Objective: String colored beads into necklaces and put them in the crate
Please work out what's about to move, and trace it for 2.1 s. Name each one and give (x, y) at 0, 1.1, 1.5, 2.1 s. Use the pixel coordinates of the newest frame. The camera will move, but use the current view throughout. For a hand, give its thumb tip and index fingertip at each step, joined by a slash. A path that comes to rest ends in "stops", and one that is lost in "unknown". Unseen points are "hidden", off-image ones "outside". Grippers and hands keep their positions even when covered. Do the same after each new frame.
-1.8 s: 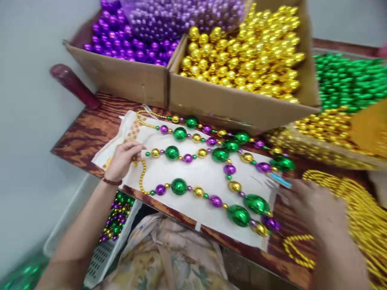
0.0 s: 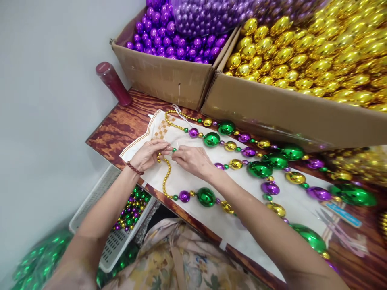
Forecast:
left hand: (169, 145)/(168, 144) (169, 142)/(167, 143) (153, 130)/(150, 140) (169, 138)/(168, 135)
right hand: (174, 157)/(173, 160) (179, 141)/(179, 145) (212, 154)/(208, 157) (215, 157)/(217, 161)

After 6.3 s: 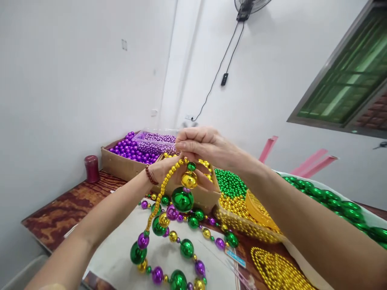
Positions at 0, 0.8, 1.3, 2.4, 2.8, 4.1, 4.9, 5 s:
green, purple and gold bead necklace: (174, 217) (198, 210) (230, 207) (208, 223) (199, 235) (181, 239) (172, 240) (171, 240)
left hand: (195, 158)/(197, 171) (230, 119)/(220, 126) (290, 97)/(267, 98) (237, 132)/(236, 131) (205, 174)/(204, 175) (185, 220)/(178, 220) (167, 228)/(163, 233) (166, 231)/(163, 235)
right hand: (174, 145)/(182, 156) (215, 102)/(215, 107) (250, 67)/(253, 73) (223, 119)/(226, 123) (197, 160)/(202, 163) (177, 229)/(170, 228) (165, 219)/(161, 225) (163, 221)/(159, 226)

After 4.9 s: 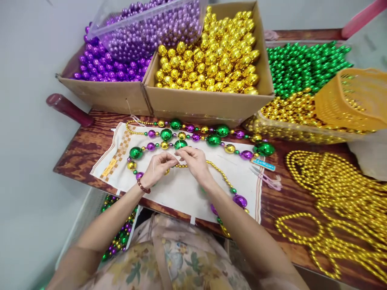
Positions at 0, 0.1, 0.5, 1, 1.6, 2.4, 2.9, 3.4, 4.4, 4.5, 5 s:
left hand: (179, 161)/(176, 164) (179, 164)/(176, 166) (180, 166)/(176, 167) (179, 163)/(174, 164) (176, 153)/(172, 154) (184, 157)/(178, 157) (185, 161)/(176, 158) (179, 155)/(175, 157) (176, 148)/(170, 149) (178, 149)/(172, 150) (180, 155)/(176, 151)
right hand: (176, 151)/(173, 157) (173, 154)/(171, 158) (173, 154)/(170, 160) (179, 147)/(181, 152) (188, 149)/(189, 153) (182, 154)/(184, 160) (184, 173)/(182, 176) (179, 157)/(178, 157) (204, 161)/(206, 163) (202, 161)/(204, 163) (191, 136)/(193, 137)

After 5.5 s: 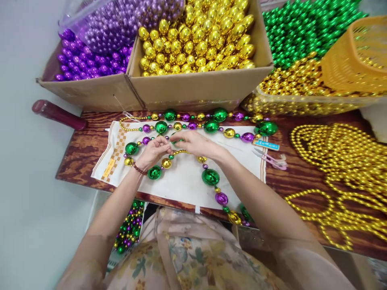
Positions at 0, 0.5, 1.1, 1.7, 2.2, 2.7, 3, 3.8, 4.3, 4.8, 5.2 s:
pink thread snips: (273, 160) (273, 160) (273, 160) (273, 160) (273, 160) (269, 159) (273, 162) (178, 166) (179, 150) stops
right hand: (176, 141)/(170, 143) (176, 156)/(176, 160) (169, 148)/(169, 150) (192, 151)/(193, 153) (180, 144)/(180, 146) (252, 150)/(252, 151) (268, 161)/(270, 162) (182, 169)/(183, 164) (182, 150)/(182, 151) (177, 152)/(178, 156) (177, 153)/(178, 156)

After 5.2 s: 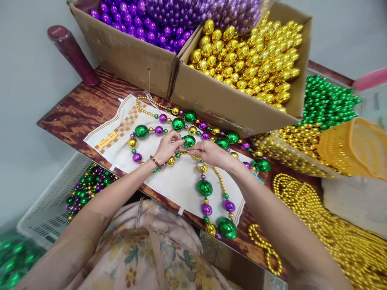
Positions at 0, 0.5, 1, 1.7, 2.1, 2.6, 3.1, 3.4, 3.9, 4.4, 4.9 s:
pink thread snips: (189, 151) (223, 157) (244, 193) (252, 194) stops
blue lighter: (257, 178) (257, 178) (257, 178) (259, 176) (263, 174) (196, 152) (180, 151) (178, 150) (179, 144) (181, 138) (176, 142)
left hand: (188, 140)/(179, 141) (186, 139)/(179, 138) (250, 280)/(251, 280) (230, 253)/(238, 256) (175, 160)/(169, 149) (169, 158)/(169, 149) (163, 164)/(164, 152) (162, 160)/(162, 149) (163, 156)/(164, 146) stops
right hand: (189, 153)/(186, 156) (222, 162)/(216, 160) (244, 191)/(241, 187) (258, 179)/(254, 176) (257, 175)/(256, 173) (187, 155)/(190, 157) (179, 152)/(180, 157) (174, 146)/(178, 155) (175, 139)/(178, 148) (180, 140)/(173, 141) (172, 138)/(179, 148)

